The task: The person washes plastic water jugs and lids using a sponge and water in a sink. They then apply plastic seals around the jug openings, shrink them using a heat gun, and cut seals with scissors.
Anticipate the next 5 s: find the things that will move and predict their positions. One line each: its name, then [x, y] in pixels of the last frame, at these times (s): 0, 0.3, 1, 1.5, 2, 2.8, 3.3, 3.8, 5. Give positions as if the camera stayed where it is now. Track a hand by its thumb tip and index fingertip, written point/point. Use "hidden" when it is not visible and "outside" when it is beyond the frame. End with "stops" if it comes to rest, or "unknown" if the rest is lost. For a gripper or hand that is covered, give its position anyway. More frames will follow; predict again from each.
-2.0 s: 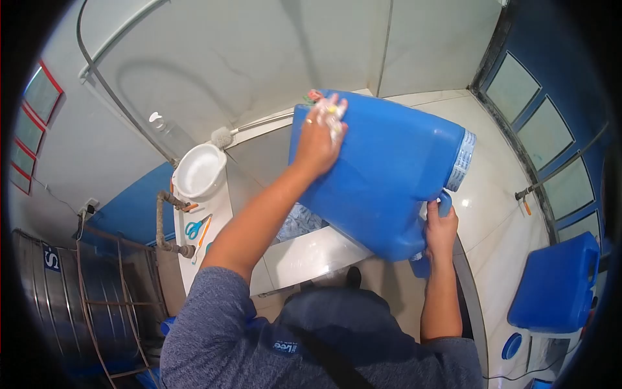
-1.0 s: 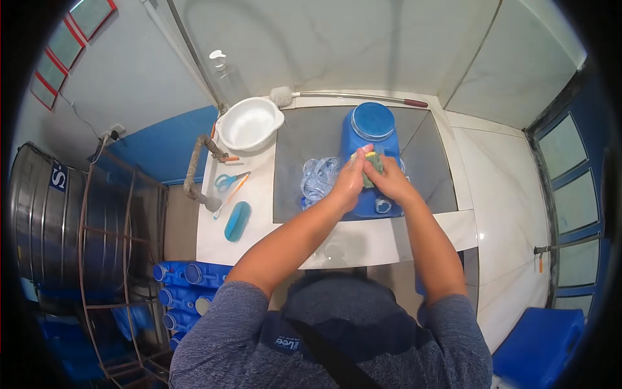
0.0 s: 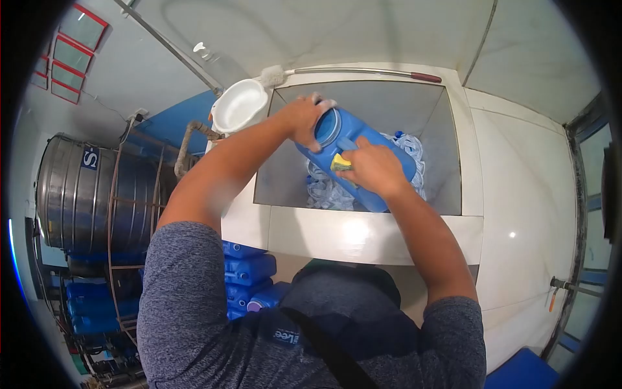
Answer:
blue plastic water jug: [360, 156] [348, 161] [333, 165] [332, 165] [329, 169] [334, 136] [322, 150] [301, 149] [359, 144]
yellow and green sponge: [341, 163] [327, 173] [318, 179] [317, 181] [313, 189] [327, 148] [283, 86] [234, 107] [376, 116]
round blue jug lid: [326, 126] [303, 145] [290, 158] [287, 154] [285, 159] [246, 199] stops
left hand: [312, 147]/[335, 104] [290, 171]/[313, 121] [273, 172]/[308, 134] [301, 172]/[288, 124] [295, 183]/[272, 141] [298, 180]/[282, 148] [316, 161]/[311, 138] [305, 165]/[313, 155] [370, 149]/[355, 137]
right hand: [342, 176]/[347, 163] [331, 186]/[333, 170] [323, 191]/[324, 174] [321, 193]/[323, 176] [322, 201]/[319, 185] [317, 151]/[327, 146] [288, 80]/[289, 87] [238, 110]/[240, 106] [386, 107]/[383, 107]

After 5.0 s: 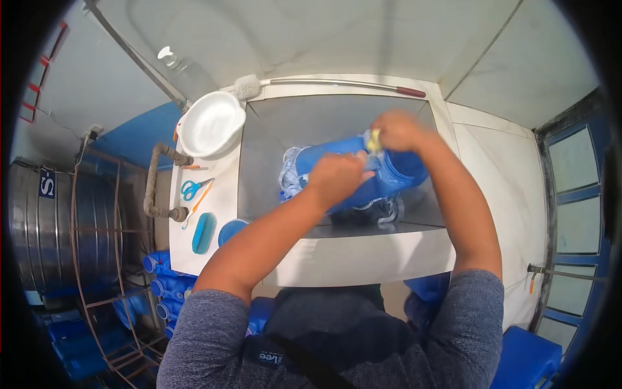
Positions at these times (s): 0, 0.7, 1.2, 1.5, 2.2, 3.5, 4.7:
blue plastic water jug: [360, 173] [342, 174] [321, 180] [290, 186] [291, 171] [371, 197] [373, 191]
yellow and green sponge: [374, 141] [377, 134] [336, 95] [194, 116] [168, 128] [349, 197] [395, 290]
left hand: [371, 178]/[355, 165] [370, 165]/[365, 137] [338, 150]/[312, 124] [269, 136]/[273, 128] [240, 147]/[249, 139] [283, 162]/[292, 170] [297, 175]/[301, 168]
right hand: [386, 133]/[380, 131] [389, 144]/[386, 132] [321, 95]/[329, 86] [190, 129]/[202, 103] [158, 136]/[163, 125] [343, 214]/[340, 192] [372, 281]/[410, 287]

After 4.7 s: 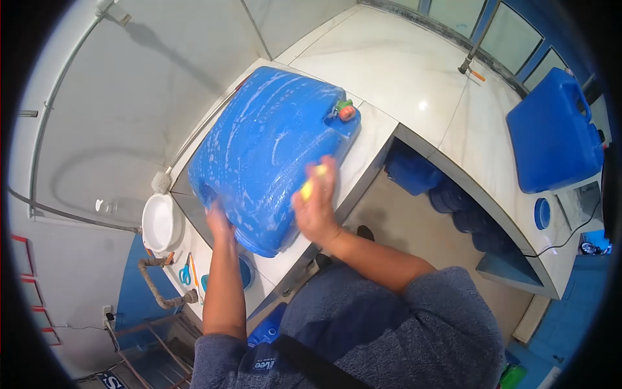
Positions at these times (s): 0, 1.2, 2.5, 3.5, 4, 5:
blue plastic water jug: [270, 156] [302, 167] [303, 161] [239, 178] [214, 202] [238, 174]
yellow and green sponge: [313, 181] [306, 85] [335, 77] [189, 151] [158, 223] [158, 223]
left hand: [216, 194]/[218, 189] [287, 242]/[282, 241] [289, 237]/[287, 236] [238, 155]/[226, 155] [218, 184]/[208, 177] [142, 244]/[146, 252]
right hand: [295, 194]/[312, 166] [297, 104]/[292, 94] [324, 95]/[320, 88] [172, 158]/[172, 151] [190, 185]/[189, 174] [246, 160]/[243, 150]

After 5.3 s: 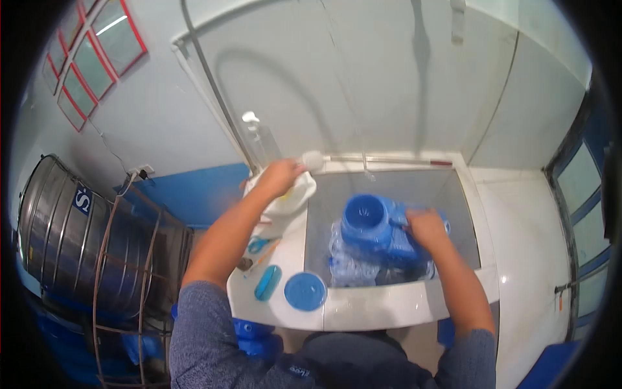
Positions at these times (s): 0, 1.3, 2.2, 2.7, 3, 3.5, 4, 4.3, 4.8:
blue plastic water jug: [391, 231] [392, 222] [409, 222] [416, 228] [406, 225] [370, 227] [357, 234] stops
left hand: [305, 167]/[295, 171] [389, 189]/[389, 195] [391, 183]/[388, 167] [376, 158]/[372, 174] [377, 172]/[368, 171] [370, 208]/[360, 195] [346, 216]/[334, 204] [348, 218]/[331, 205] [353, 223]/[332, 208]
right hand: [405, 228]/[411, 218] [386, 212]/[394, 205] [419, 213]/[430, 199] [484, 223]/[476, 220] [432, 197]/[427, 196] [345, 161]/[343, 167] [341, 167]/[341, 170] [347, 168]/[346, 168] [348, 182]/[351, 182]

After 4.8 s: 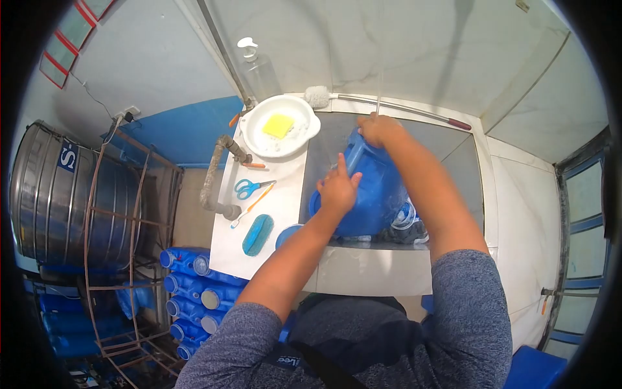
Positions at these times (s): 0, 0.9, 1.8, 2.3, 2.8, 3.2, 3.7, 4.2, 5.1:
blue plastic water jug: [364, 187] [369, 183] [414, 195] [442, 204] [435, 208] [410, 187] [364, 182] [363, 185] [376, 179]
left hand: [359, 174]/[337, 154] [350, 153]/[338, 154] [373, 102]/[367, 107] [409, 210]/[401, 182] [386, 98]/[385, 116] [402, 129]/[391, 109] [351, 171]/[339, 161] [340, 166]/[323, 154] [383, 169]/[368, 151]
right hand: [359, 126]/[361, 126] [361, 108]/[356, 105] [474, 226]/[471, 217] [481, 245]/[485, 241] [478, 263]/[481, 255] [417, 166]/[421, 174] [362, 87]/[356, 87] [374, 106]/[374, 103] [359, 111]/[355, 105]

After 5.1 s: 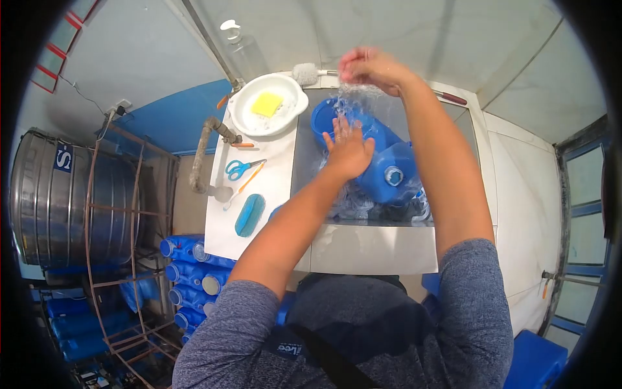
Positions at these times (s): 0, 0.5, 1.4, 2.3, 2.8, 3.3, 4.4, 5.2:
blue plastic water jug: [367, 154] [366, 155] [360, 167] [381, 155] [375, 154] [370, 163] [395, 80] [428, 148]
left hand: [374, 143]/[358, 125] [383, 152]/[378, 135] [353, 136]/[342, 134] [383, 160]/[361, 137] [384, 176]/[371, 142] [329, 157]/[331, 154] [250, 74]/[289, 71] [292, 81]/[286, 73]
right hand: [345, 84]/[340, 77] [351, 76]/[347, 70] [355, 91]/[363, 94] [363, 124]/[367, 120] [341, 115]/[350, 117] [363, 139]/[381, 136] [411, 139]/[394, 137] [496, 171]/[487, 175]

